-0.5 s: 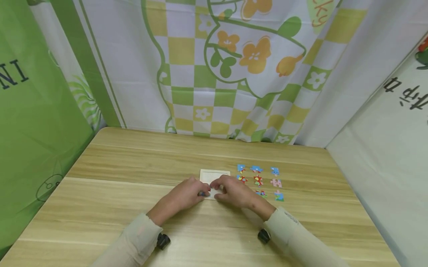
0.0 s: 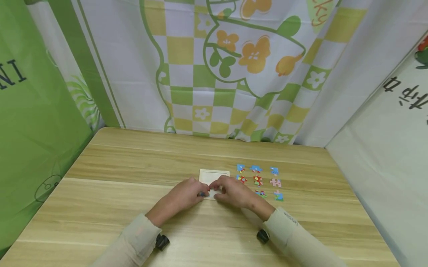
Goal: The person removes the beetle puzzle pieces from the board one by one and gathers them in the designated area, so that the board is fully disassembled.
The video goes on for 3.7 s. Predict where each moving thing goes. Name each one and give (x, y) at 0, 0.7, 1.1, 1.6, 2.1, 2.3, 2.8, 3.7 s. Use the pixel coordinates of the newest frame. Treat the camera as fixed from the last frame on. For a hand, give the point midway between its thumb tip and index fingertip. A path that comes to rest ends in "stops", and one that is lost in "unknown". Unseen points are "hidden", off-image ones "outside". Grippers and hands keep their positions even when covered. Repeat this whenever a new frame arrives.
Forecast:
blue, green and pink puzzle piece: (206, 191) (205, 191) (205, 190) (206, 191) (212, 192) (219, 191) (236, 191) (240, 190)
right hand: (215, 191) (216, 192) (216, 192) (214, 190) (220, 188) (226, 187) (242, 187) (247, 186)

